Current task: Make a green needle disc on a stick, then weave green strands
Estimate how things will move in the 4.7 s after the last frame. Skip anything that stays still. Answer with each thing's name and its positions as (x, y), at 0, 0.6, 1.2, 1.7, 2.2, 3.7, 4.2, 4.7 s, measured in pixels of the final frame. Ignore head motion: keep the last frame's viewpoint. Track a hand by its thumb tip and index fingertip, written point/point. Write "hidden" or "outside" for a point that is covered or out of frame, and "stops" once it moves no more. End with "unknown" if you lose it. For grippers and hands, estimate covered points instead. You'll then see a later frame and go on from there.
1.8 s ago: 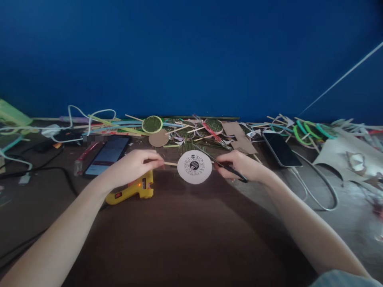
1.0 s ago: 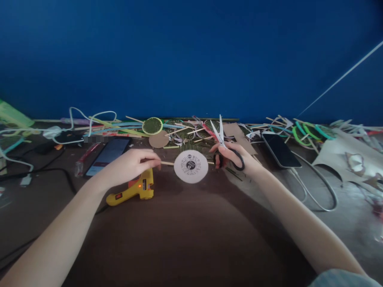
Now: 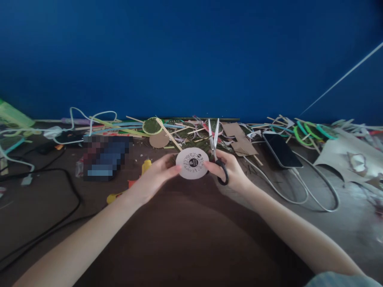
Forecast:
green needle disc with white back on a stick: (193, 163) (169, 146) (182, 158) (184, 161) (184, 161) (182, 167) (183, 171) (181, 170)
black-handled scissors: (215, 155) (206, 161) (204, 167) (206, 167) (206, 166) (204, 169) stops
left hand: (183, 164)/(184, 156) (165, 149)/(167, 139) (179, 159)/(182, 150) (182, 163)/(184, 155) (181, 161)/(183, 153) (180, 165)/(181, 159) (182, 168)/(182, 162) (181, 166)/(180, 162)
right hand: (202, 165)/(207, 166) (200, 167)/(199, 172) (197, 176)/(198, 179) (197, 176)/(204, 177) (197, 177)/(205, 176) (198, 176)/(207, 180) (197, 183)/(205, 182) (196, 184)/(208, 182)

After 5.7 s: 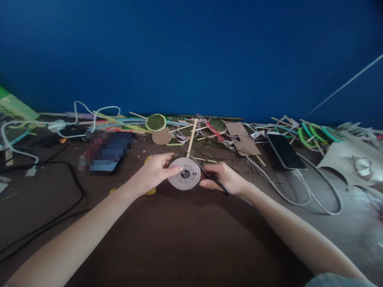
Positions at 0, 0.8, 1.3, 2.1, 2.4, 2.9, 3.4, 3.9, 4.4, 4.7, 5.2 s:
green needle disc with white back on a stick: (185, 173) (184, 178) (183, 178) (176, 168) (176, 168) (175, 168) (180, 166) (195, 165) (195, 160) (196, 161) (181, 152)
black-handled scissors: (208, 174) (207, 177) (207, 177) (209, 172) (209, 172) (210, 172) (211, 162) (205, 171) (217, 158) (219, 155) (224, 164)
left hand: (185, 168)/(187, 165) (186, 174)/(186, 170) (185, 173)/(186, 169) (178, 162)/(178, 160) (178, 163)/(178, 160) (178, 164)/(177, 161) (180, 162)/(180, 159) (183, 162)/(190, 156) (184, 164)/(180, 157) (189, 169)/(189, 163) (167, 154)/(181, 149)
right hand: (199, 187)/(210, 183) (198, 189)/(211, 185) (199, 191)/(209, 184) (205, 180)/(213, 184) (205, 180)/(213, 183) (207, 177)/(215, 184) (203, 169)/(206, 171) (191, 181)/(197, 167) (209, 166)/(207, 162) (209, 164)/(208, 162) (220, 175)/(224, 180)

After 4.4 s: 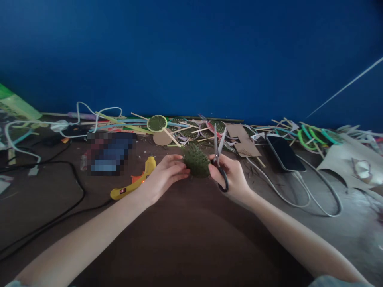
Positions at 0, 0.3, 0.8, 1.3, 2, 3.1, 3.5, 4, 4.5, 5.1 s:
green needle disc with white back on a stick: (196, 160) (197, 162) (182, 152) (186, 165) (191, 176) (194, 175) (193, 173) (192, 167) (192, 166) (189, 160)
black-handled scissors: (217, 159) (220, 156) (225, 165) (221, 187) (222, 193) (220, 193) (219, 190) (220, 186) stops
left hand: (186, 164)/(181, 158) (190, 170)/(189, 163) (169, 154)/(183, 150) (177, 161)/(188, 164) (185, 173)/(194, 173) (188, 173)/(196, 173) (185, 170)/(195, 170) (182, 164)/(194, 164) (181, 164)/(195, 163) (177, 162)/(191, 157)
right hand: (210, 167)/(208, 163) (210, 164)/(209, 163) (221, 176)/(224, 181) (227, 204)/(231, 204) (227, 209)/(231, 208) (225, 204)/(229, 207) (225, 203)/(229, 205) (223, 200)/(229, 201) (223, 196)/(228, 199) (222, 196)/(227, 198)

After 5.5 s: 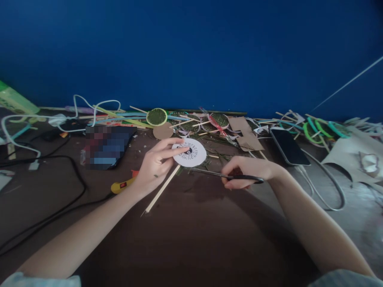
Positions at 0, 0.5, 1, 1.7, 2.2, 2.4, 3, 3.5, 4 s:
green needle disc with white back on a stick: (189, 152) (191, 155) (191, 155) (190, 152) (189, 151) (188, 151) (189, 152) (185, 163) (186, 163)
black-handled scissors: (224, 176) (221, 176) (221, 177) (219, 177) (218, 176) (218, 176) (223, 173) (227, 159) (222, 158)
left hand: (177, 155)/(191, 149) (179, 157)/(193, 151) (176, 157)/(194, 152) (173, 155)/(192, 150) (172, 155)/(191, 149) (172, 155)/(190, 148) (177, 154)/(187, 149) (180, 156)/(177, 156) (182, 157)/(184, 146)
right hand: (225, 188)/(231, 189) (222, 188)/(228, 190) (222, 188)/(227, 190) (218, 189)/(225, 191) (217, 188)/(225, 190) (216, 189)/(225, 191) (220, 187)/(229, 187) (220, 164)/(225, 164) (219, 164)/(220, 162)

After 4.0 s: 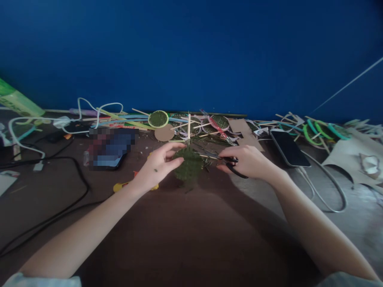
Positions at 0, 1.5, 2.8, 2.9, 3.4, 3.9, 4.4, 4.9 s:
green needle disc with white back on a stick: (187, 164) (188, 167) (190, 172) (190, 172) (188, 167) (173, 150) (165, 140) (154, 132)
black-handled scissors: (223, 159) (221, 161) (218, 161) (218, 161) (230, 149) (217, 162) (205, 135) (188, 160)
left hand: (184, 158)/(185, 147) (185, 161)/(188, 152) (189, 165)/(188, 155) (189, 165)/(188, 155) (185, 162)/(184, 155) (170, 146)/(168, 137) (159, 138)/(157, 128) (149, 130)/(145, 121)
right hand: (220, 165)/(221, 163) (221, 168)/(224, 168) (230, 162)/(221, 164) (231, 163)/(220, 163) (221, 155)/(228, 154) (215, 154)/(203, 172) (206, 128)/(199, 132) (187, 152)/(176, 163)

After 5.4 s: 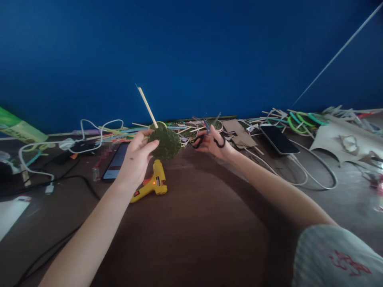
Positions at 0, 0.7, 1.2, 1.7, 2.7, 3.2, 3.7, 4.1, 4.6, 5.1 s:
green needle disc with white back on a stick: (164, 143) (194, 171) (194, 171) (194, 172) (196, 173) (195, 173) (193, 175) (193, 177) (195, 176) (197, 176)
black-handled scissors: (209, 133) (225, 149) (221, 162) (220, 164) (220, 165) (221, 163) (220, 163) (221, 164) (225, 158) (228, 156)
left hand: (160, 141)/(157, 134) (194, 167)/(195, 162) (193, 164)/(193, 160) (193, 165)/(194, 160) (194, 166)/(193, 159) (195, 166)/(194, 160) (194, 168)/(194, 162) (194, 168)/(195, 161) (193, 169)/(192, 161) (196, 170)/(197, 162)
right hand: (211, 126)/(199, 136) (220, 158)/(220, 156) (222, 165)/(220, 165) (222, 165)/(220, 167) (221, 167)/(224, 171) (225, 166)/(223, 169) (229, 164)/(223, 165) (233, 163)/(222, 164) (228, 160)/(224, 161) (226, 169)/(225, 153)

